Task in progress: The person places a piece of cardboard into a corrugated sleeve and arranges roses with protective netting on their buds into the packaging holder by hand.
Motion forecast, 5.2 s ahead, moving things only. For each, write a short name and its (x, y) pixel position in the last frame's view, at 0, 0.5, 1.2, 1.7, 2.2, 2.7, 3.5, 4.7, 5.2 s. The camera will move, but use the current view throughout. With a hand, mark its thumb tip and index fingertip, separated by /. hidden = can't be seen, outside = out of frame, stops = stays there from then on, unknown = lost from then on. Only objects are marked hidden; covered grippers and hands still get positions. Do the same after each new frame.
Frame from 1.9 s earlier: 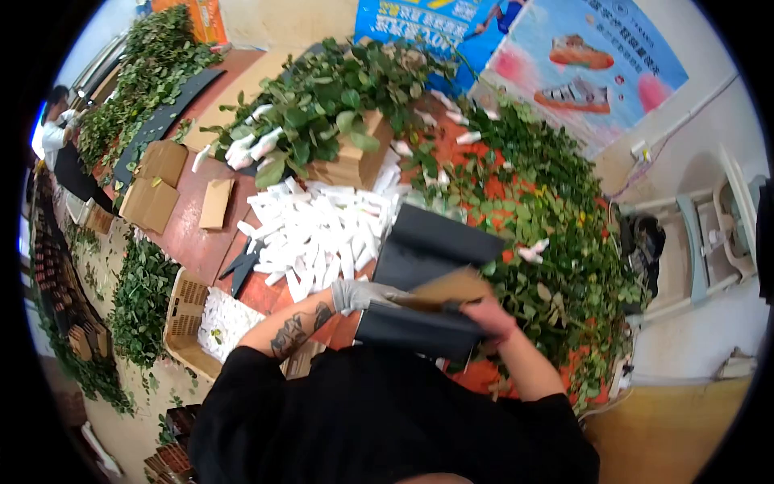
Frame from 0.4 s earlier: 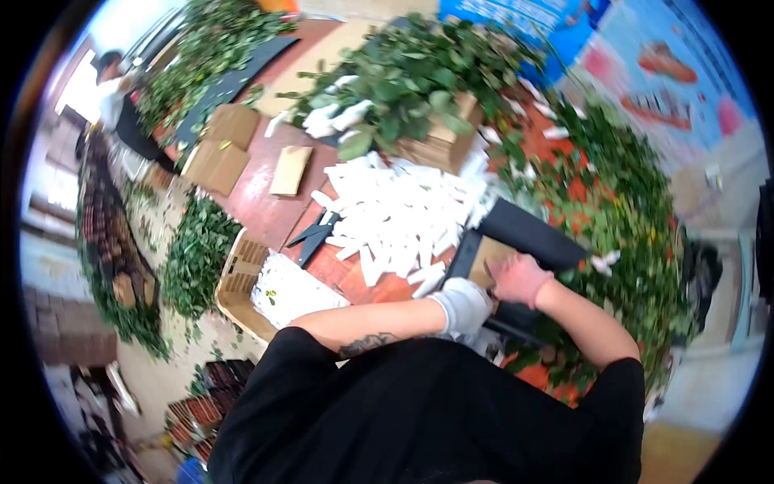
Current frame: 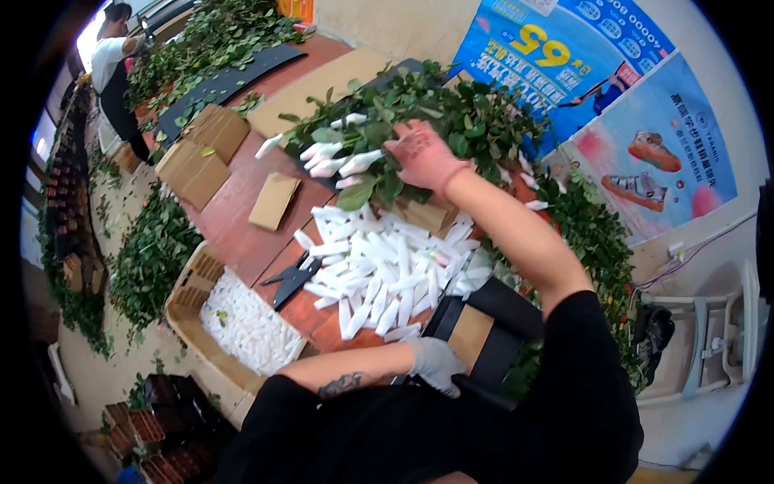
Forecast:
bunch of roses with netted buds: (405, 131) (406, 135) (404, 145) (416, 111) (376, 138) (378, 135) (400, 124) (424, 122) (514, 107)
rose with netted bud: hidden hidden hidden hidden hidden hidden hidden (403, 160) (443, 107)
left hand: (454, 395)/(461, 372) (363, 210)/(360, 195) (348, 184)/(348, 175) (329, 164)/(320, 144) (332, 131)/(345, 133) (384, 174)/(352, 150) (380, 169)/(371, 125) (407, 147)/(400, 127) (440, 131)/(430, 94)
right hand: (404, 167)/(392, 147) (437, 119)/(434, 92) (407, 175)/(389, 152) (437, 62)/(432, 32) (372, 141)/(358, 110) (382, 127)/(371, 105) (405, 161)/(393, 113) (429, 159)/(416, 109) (497, 113)/(510, 84)

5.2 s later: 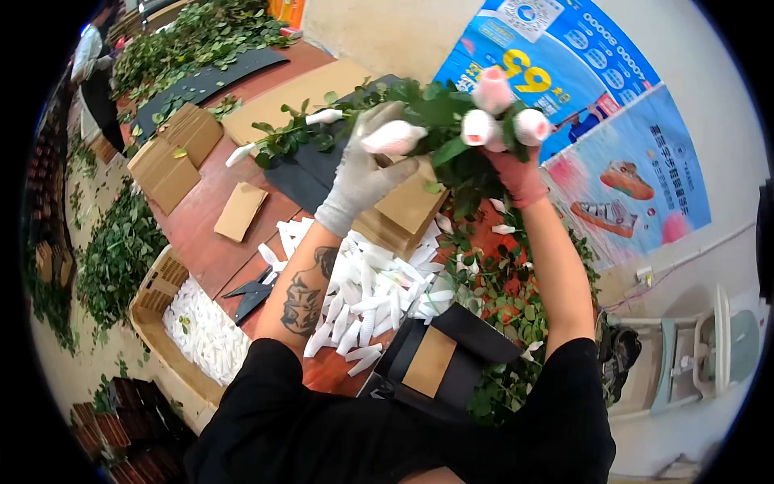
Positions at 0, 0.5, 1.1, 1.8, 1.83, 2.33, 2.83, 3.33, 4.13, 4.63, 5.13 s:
bunch of roses with netted buds: (490, 136) (583, 128) (699, 288) (482, 382) (482, 382) (474, 383) (474, 383) (462, 377) (472, 381) (471, 394) (472, 388)
rose with netted bud: (417, 131) (356, 116) (342, 159) stops
rose with netted bud: hidden hidden hidden hidden hidden hidden hidden hidden (496, 398) (656, 424) (655, 440)
rose with netted bud: hidden hidden hidden hidden hidden hidden hidden hidden hidden (481, 395) (501, 392)
left hand: (412, 157)/(406, 118) (308, 116)/(307, 116) (449, 416)/(467, 380) (429, 419)/(423, 403) (429, 419)/(422, 403) (433, 409)/(439, 394) (427, 367)/(429, 353) (413, 359)/(418, 346) (443, 390)/(457, 379) (437, 396)/(454, 380) (481, 386)/(484, 372)
right hand: (472, 141)/(488, 112) (615, 122)/(626, 114) (708, 299)/(724, 280) (452, 380)/(461, 351) (453, 379)/(463, 350) (479, 387)/(490, 369) (479, 408)/(478, 394) (462, 413)/(460, 396) (485, 382)/(492, 371) (685, 414)/(691, 407) (687, 425)/(703, 417)

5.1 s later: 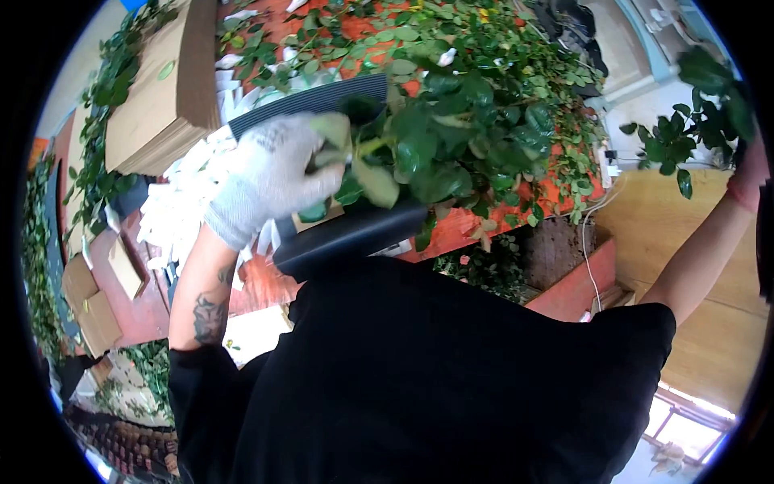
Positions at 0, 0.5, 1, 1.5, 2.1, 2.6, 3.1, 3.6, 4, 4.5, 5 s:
bunch of roses with netted buds: (417, 163) (417, 163) (417, 163) (417, 163) (417, 163) (417, 163) (400, 138) (400, 137) (404, 146) (407, 149) (405, 155)
rose with netted bud: (701, 115) (567, 93) (399, 194) (378, 198) (376, 201) (368, 199) (372, 200) (378, 200) (380, 203) (372, 206) hidden
rose with netted bud: (417, 139) (393, 135) (377, 147) (377, 147) (377, 147) (377, 147) (366, 135) (366, 143) (375, 150) (375, 148) (374, 140)
left hand: (334, 170)/(329, 148) (314, 158)/(307, 141) (288, 183)/(282, 157) (288, 227)/(287, 219) (275, 234)/(275, 230) (326, 251)/(316, 222) (326, 254)/(316, 229) (327, 254)/(314, 232) (328, 252)/(317, 230) (330, 251)/(318, 224) (330, 254)/(319, 224)

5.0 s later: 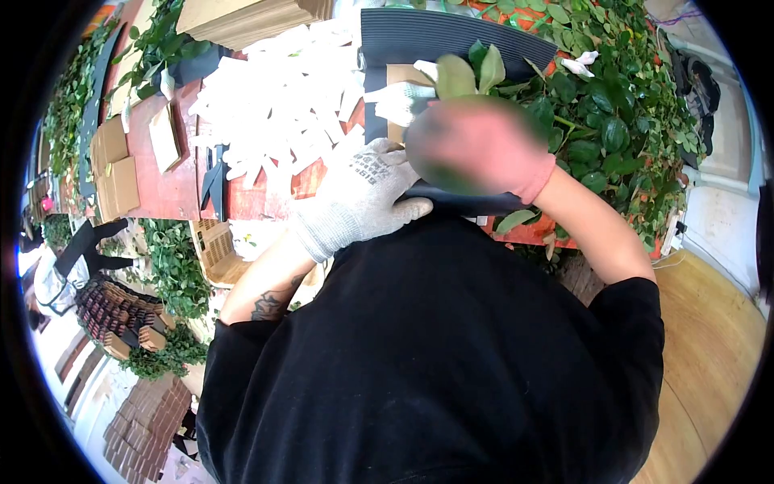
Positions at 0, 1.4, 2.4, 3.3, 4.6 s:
bunch of roses with netted buds: (526, 133) (514, 133) (506, 140) stops
rose with netted bud: (514, 106) (505, 107) (505, 107) (511, 110) (580, 82)
left hand: (424, 207)/(422, 167) (394, 134)/(391, 118) (370, 135)/(365, 107) (415, 139)/(426, 117) (425, 164)/(416, 151)
right hand: (443, 143)/(424, 121) (443, 150)/(421, 115) (451, 127)/(430, 108) (456, 132)/(442, 119) (535, 92)/(539, 45)

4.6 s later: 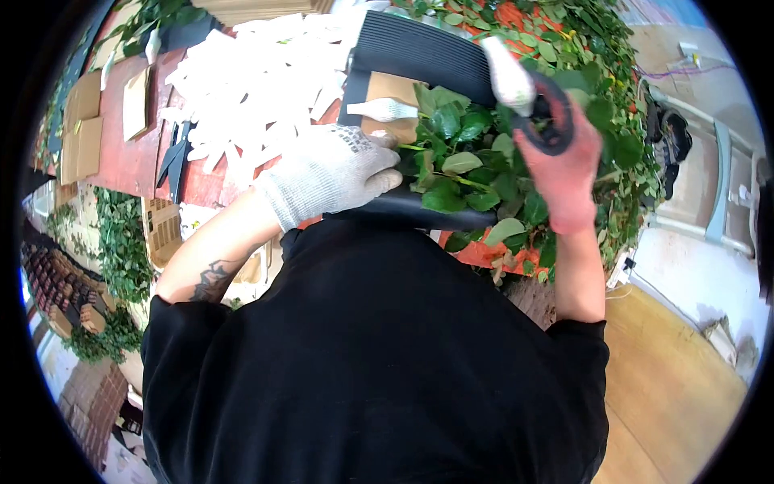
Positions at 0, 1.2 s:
bunch of roses with netted buds: (478, 163) (498, 176)
rose with netted bud: (559, 121) (736, 244)
left hand: (394, 176)/(386, 162) (412, 206)/(393, 164)

